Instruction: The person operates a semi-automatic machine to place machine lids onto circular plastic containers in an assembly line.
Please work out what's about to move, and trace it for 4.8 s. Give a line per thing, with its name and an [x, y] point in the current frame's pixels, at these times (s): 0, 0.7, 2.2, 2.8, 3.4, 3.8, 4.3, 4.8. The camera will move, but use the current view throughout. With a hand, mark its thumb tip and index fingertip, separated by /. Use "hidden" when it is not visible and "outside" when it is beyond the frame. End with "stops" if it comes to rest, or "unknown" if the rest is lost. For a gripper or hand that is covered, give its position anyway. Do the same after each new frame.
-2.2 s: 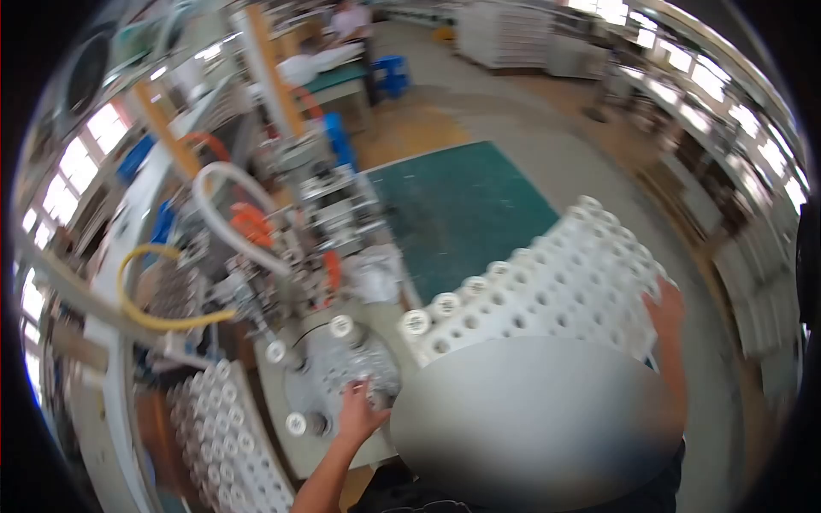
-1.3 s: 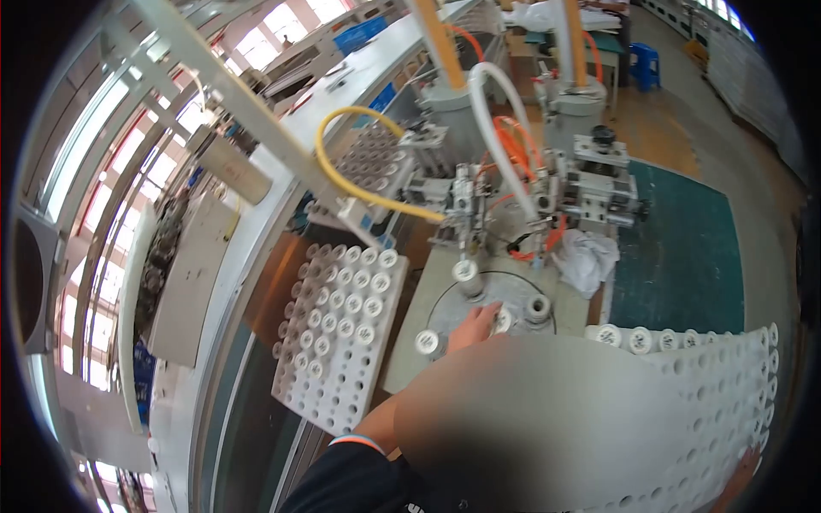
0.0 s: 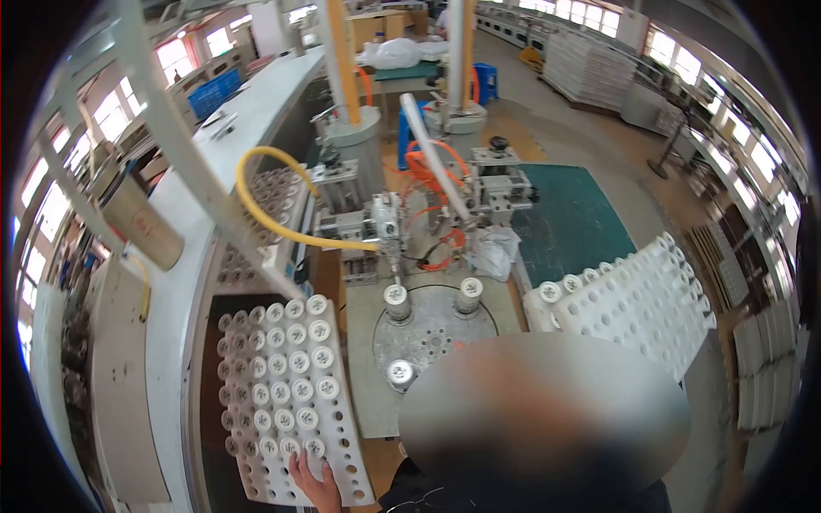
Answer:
round white plastic container: [396, 296] [396, 296] [387, 436] [330, 418] [338, 445] hidden hidden hidden
round white plastic container: hidden hidden [396, 380] [526, 286] [526, 286] [526, 286] [526, 286] [498, 348]
left hand: [330, 465]/[303, 451] [498, 373]/[496, 342] [400, 445]/[379, 421] [352, 437]/[333, 410] [384, 456]/[373, 440] [469, 401]/[460, 375] [484, 378]/[479, 370] [482, 375]/[482, 343]
right hand: [460, 361]/[457, 338] [664, 284]/[674, 271] [406, 390]/[401, 361] [473, 387]/[473, 367] [385, 384]/[370, 369] [518, 341]/[517, 320] [654, 255]/[667, 239] [658, 230]/[667, 218]

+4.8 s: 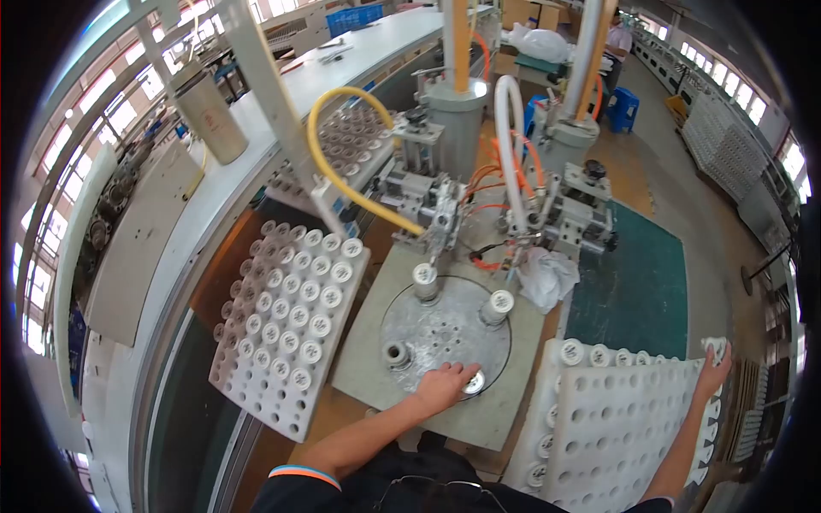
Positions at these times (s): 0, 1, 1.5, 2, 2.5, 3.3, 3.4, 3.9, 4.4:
round white plastic container: hidden [437, 278] [437, 278] [437, 278] [461, 376] [263, 394] [241, 380] hidden hidden
round white plastic container: hidden hidden hidden hidden hidden hidden hidden [422, 370] [389, 350]
left hand: [460, 393]/[478, 364] [222, 369]/[212, 342] [228, 368]/[215, 348] [486, 404]/[501, 375] [462, 393]/[485, 356] [264, 403]/[241, 382] [237, 387]/[215, 368] [236, 390]/[217, 359] [324, 380]/[325, 363]
right hand: [713, 349]/[728, 342] [402, 386]/[415, 359] [372, 350]/[371, 324] [656, 431]/[671, 418] [698, 462]/[713, 454] [704, 424]/[713, 428] [702, 410]/[714, 413] [418, 383]/[436, 352] [392, 381]/[410, 351]

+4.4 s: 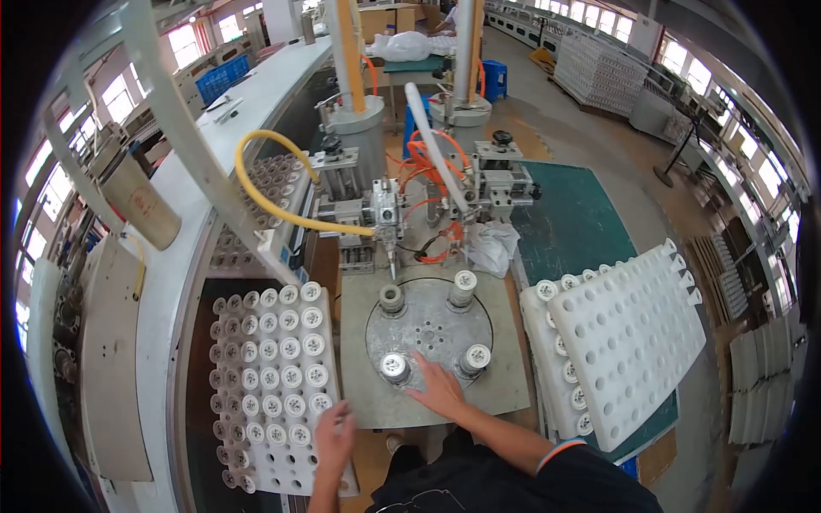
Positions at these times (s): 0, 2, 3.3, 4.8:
left hand: [352, 419]/[346, 403] [425, 385]/[410, 364] [273, 478]/[246, 466] [467, 378]/[458, 358]
right hand: [409, 391]/[412, 357] [681, 286]/[693, 275] [398, 373]/[399, 335] [661, 249]/[675, 242]

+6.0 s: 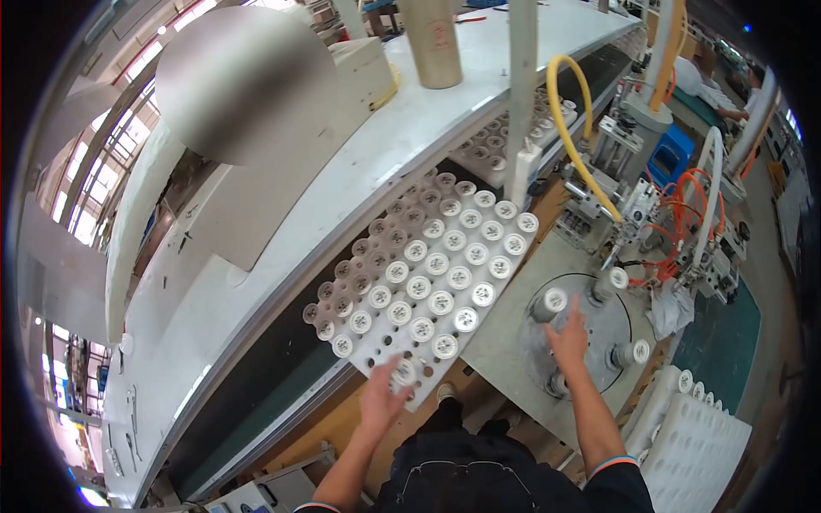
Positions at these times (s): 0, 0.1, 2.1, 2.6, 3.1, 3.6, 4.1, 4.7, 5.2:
round white plastic container: [403, 373] [372, 351] hidden hidden hidden hidden hidden hidden hidden
round white plastic container: [618, 277] [618, 277] [617, 390] [400, 369] [405, 356] [405, 356] [405, 356] hidden hidden
round white plastic container: [554, 299] [554, 299] [554, 299] [554, 299] [554, 299] [554, 299] [600, 397] [385, 408] hidden
left hand: [412, 386]/[398, 354] [387, 367]/[370, 337] [593, 393]/[618, 380] [409, 383]/[394, 351] [403, 387]/[387, 349] [573, 407]/[578, 382] [562, 405]/[567, 373] [416, 408]/[399, 388] [378, 385]/[365, 378]
right hand: [547, 331]/[571, 300] [554, 333]/[577, 305] outside [594, 426]/[591, 421] [620, 393]/[622, 385] [647, 374]/[651, 365] [623, 391]/[649, 380] [570, 389]/[590, 362] [437, 390]/[426, 362]

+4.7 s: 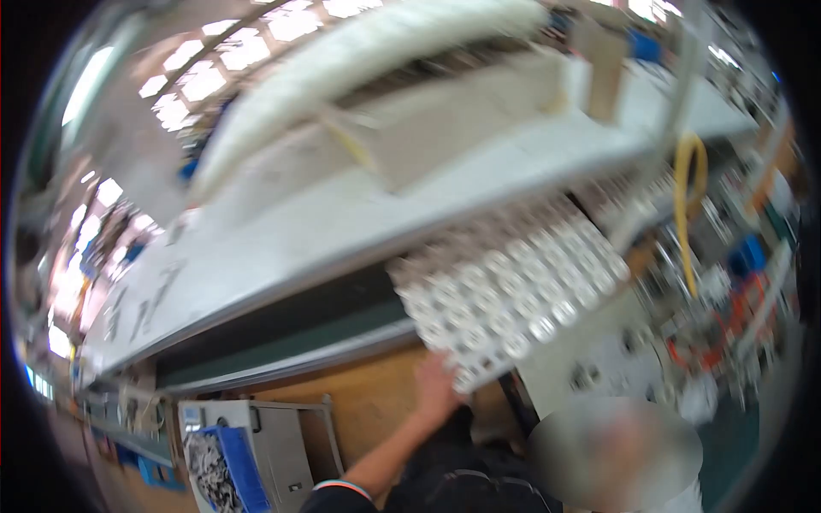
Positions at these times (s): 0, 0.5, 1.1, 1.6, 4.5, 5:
white perforated foam tray: outside outside outside outside hidden [664, 460]
left hand: [465, 392]/[459, 367] [434, 359]/[422, 347] [430, 338]/[437, 340] [398, 318]/[407, 313] [624, 512]/[621, 508] unknown
right hand: [606, 423]/[630, 405] [490, 383]/[494, 352] [556, 437]/[561, 423] [563, 446]/[571, 436] outside unknown

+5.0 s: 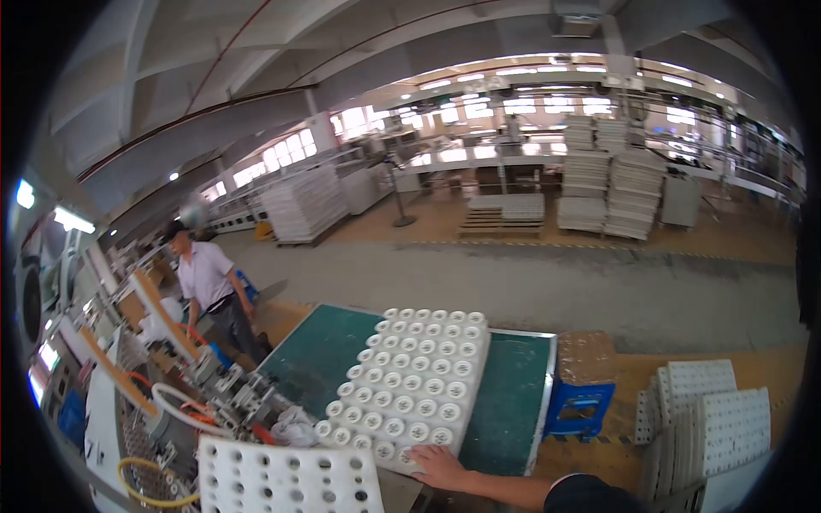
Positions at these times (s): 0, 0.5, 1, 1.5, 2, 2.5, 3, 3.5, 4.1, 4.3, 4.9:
white perforated foam tray: [300, 490] outside outside outside outside stops
round white plastic container: hidden [406, 457] [398, 460] outside outside stops
round white plastic container: hidden hidden hidden hidden hidden hidden [190, 468] [183, 500] stops

